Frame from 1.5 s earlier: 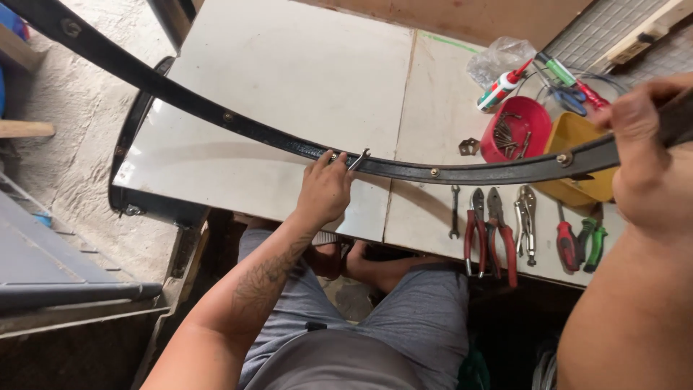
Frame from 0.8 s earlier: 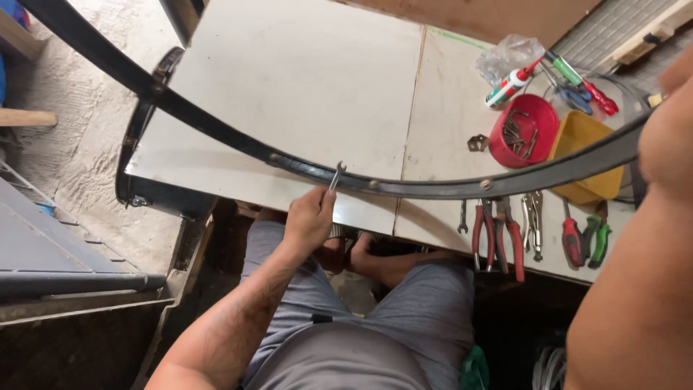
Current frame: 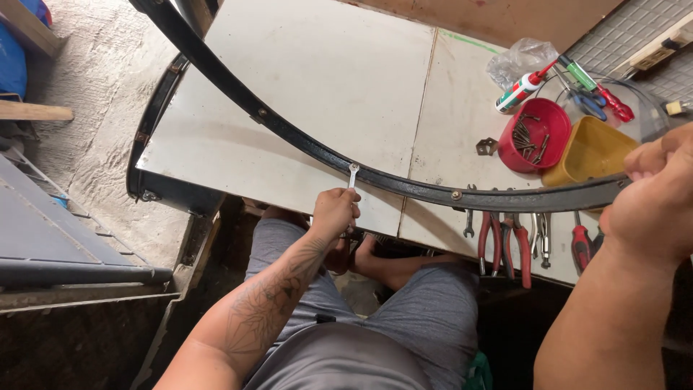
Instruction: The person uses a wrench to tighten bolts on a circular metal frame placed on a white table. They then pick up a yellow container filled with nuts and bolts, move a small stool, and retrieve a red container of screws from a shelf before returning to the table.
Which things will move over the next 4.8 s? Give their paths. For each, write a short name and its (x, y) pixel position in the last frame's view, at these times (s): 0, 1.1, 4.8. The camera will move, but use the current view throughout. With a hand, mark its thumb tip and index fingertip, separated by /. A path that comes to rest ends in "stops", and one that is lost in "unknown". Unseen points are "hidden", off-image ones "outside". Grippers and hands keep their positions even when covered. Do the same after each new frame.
black circular metal hoop: (363, 174) (378, 174) hidden
silver combination wrench: (352, 182) (368, 189) (346, 179)
left hand: (350, 190)/(359, 201) (365, 187)/(371, 196) (342, 188)/(332, 203)
right hand: (685, 142)/(655, 164) (681, 142)/(638, 190) unknown

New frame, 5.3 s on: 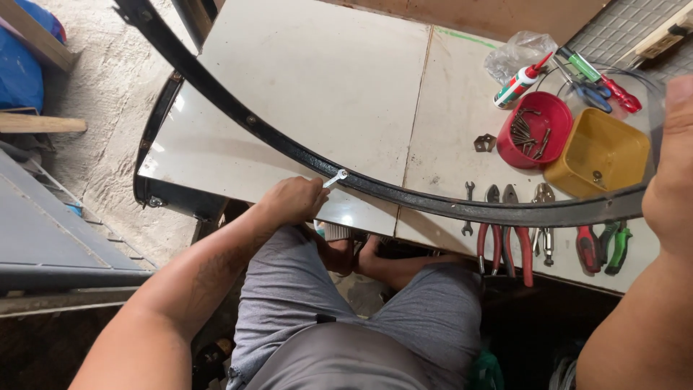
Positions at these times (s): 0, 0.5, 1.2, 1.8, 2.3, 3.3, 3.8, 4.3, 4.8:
black circular metal hoop: hidden (362, 115) (311, 211) (308, 205) stops
silver combination wrench: (332, 181) (317, 171) (177, 167) (448, 213) (473, 207) stops
small brown angle bracket: (481, 143) (481, 143) (481, 143) (481, 143) (481, 143) (466, 203) (465, 208) (462, 192) (457, 183)
small brown angle bracket: (489, 141) (489, 141) (489, 141) (489, 141) (489, 141) (472, 208) (480, 220) (495, 202) (470, 190)
left hand: (328, 193)/(313, 195) (311, 183)/(307, 202) (194, 191)/(198, 184) (442, 232)/(436, 228) (432, 218)/(434, 206) (471, 211)/(461, 202) (461, 207)/(456, 208) (463, 196)/(452, 190) (455, 183)/(448, 184)

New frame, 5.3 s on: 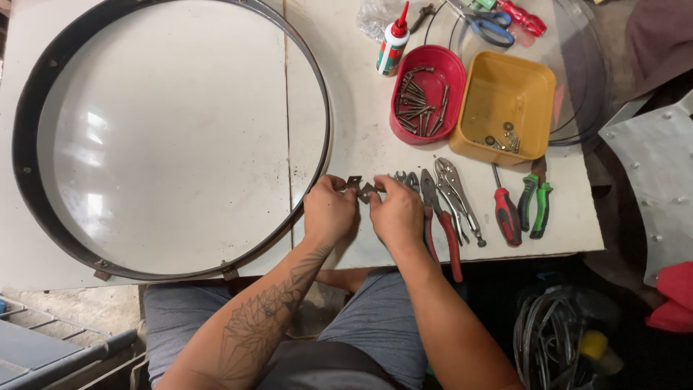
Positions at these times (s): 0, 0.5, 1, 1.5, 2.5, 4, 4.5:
yellow plastic container of nuts and bolts: (505, 107) (505, 107) (512, 116) (447, 195) (389, 271) (377, 188) (354, 195)
left hand: (352, 190)/(342, 189) (352, 214)/(346, 204) (350, 236)/(347, 226) (326, 247)/(323, 234) (187, 348)/(186, 336) outside outside
right hand: (368, 196)/(376, 179) (453, 168)/(466, 148) (509, 181)/(506, 168) (466, 262)/(457, 255) (417, 349)/(409, 352) (411, 262)/(407, 270) (387, 268)/(385, 283)

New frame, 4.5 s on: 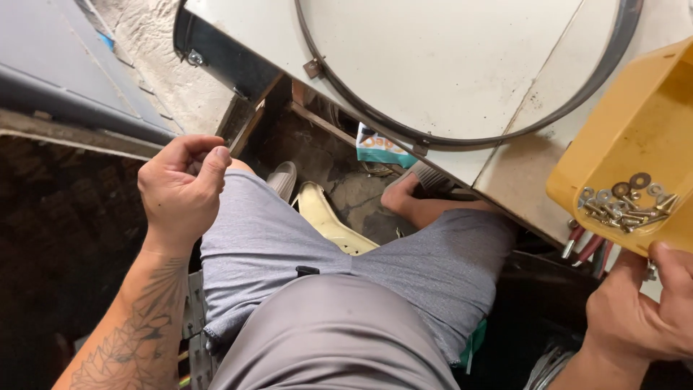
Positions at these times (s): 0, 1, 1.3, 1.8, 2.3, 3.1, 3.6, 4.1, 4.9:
yellow plastic container of nuts and bolts: (633, 152) outside outside outside (662, 29) outside outside outside outside
cream plastic stool: (328, 224) (328, 224) (328, 224) (328, 224) (370, 307) (446, 377) outside outside outside
left hand: (222, 148)/(223, 144) outside outside (556, 24)/(562, 11) (525, 3)/outside outside outside outside outside
right hand: (654, 235)/(656, 246) (578, 102)/(578, 85) (627, 88)/(646, 61) outside (348, 328)/(337, 328) outside outside outside outside

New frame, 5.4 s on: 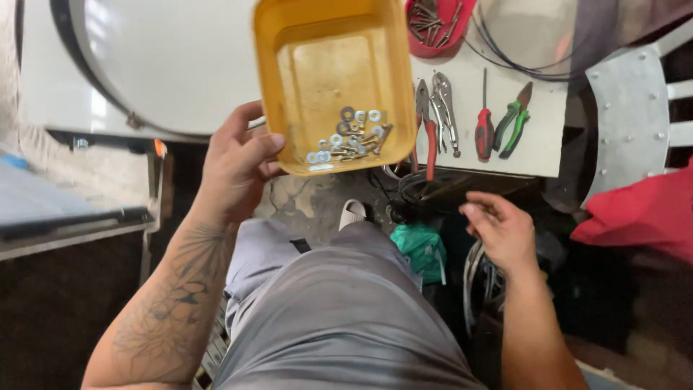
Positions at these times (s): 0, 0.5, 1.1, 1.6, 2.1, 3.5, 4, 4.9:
yellow plastic container of nuts and bolts: (336, 85) (288, 117) (229, 107) (199, 111) (59, 168) (130, 188) (128, 185) (48, 172)
cream plastic stool: (217, 347) (217, 347) (217, 347) (302, 343) (297, 312) (342, 323) stops
left hand: (279, 140)/(274, 108) (244, 200)/(223, 158) (127, 245)/(130, 233) (275, 330)/(273, 333) (250, 289)/(253, 288) (248, 236)/(249, 233) (252, 231)/(254, 229) (162, 265)/(162, 268)
right hand: (465, 206)/(467, 196) (387, 157)/(358, 131) (315, 140)/(300, 125) (278, 134)/(264, 125) (127, 182)/(122, 169) (139, 199)/(140, 157) (136, 196)/(136, 156) (93, 173)/(84, 161)

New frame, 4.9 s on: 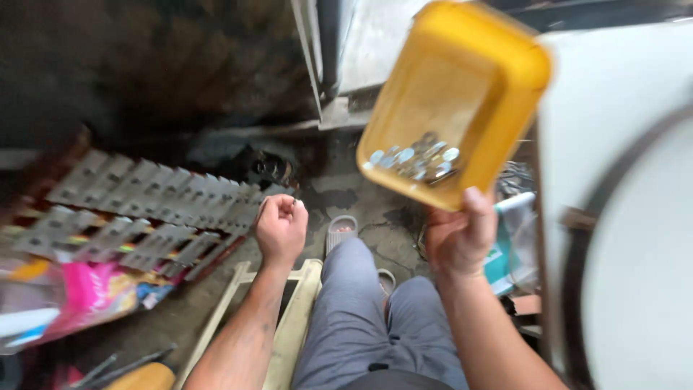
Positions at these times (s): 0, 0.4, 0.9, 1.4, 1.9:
yellow plastic container of nuts and bolts: (455, 106) (544, 175) outside outside outside
cream plastic stool: (276, 325) (276, 325) (276, 325) (276, 325) outside
small metal fastener: (296, 202) (591, 388) hidden hidden hidden
left hand: (297, 204)/(294, 208) outside unknown
right hand: (473, 185)/(476, 150) (613, 313)/(593, 247) outside outside outside

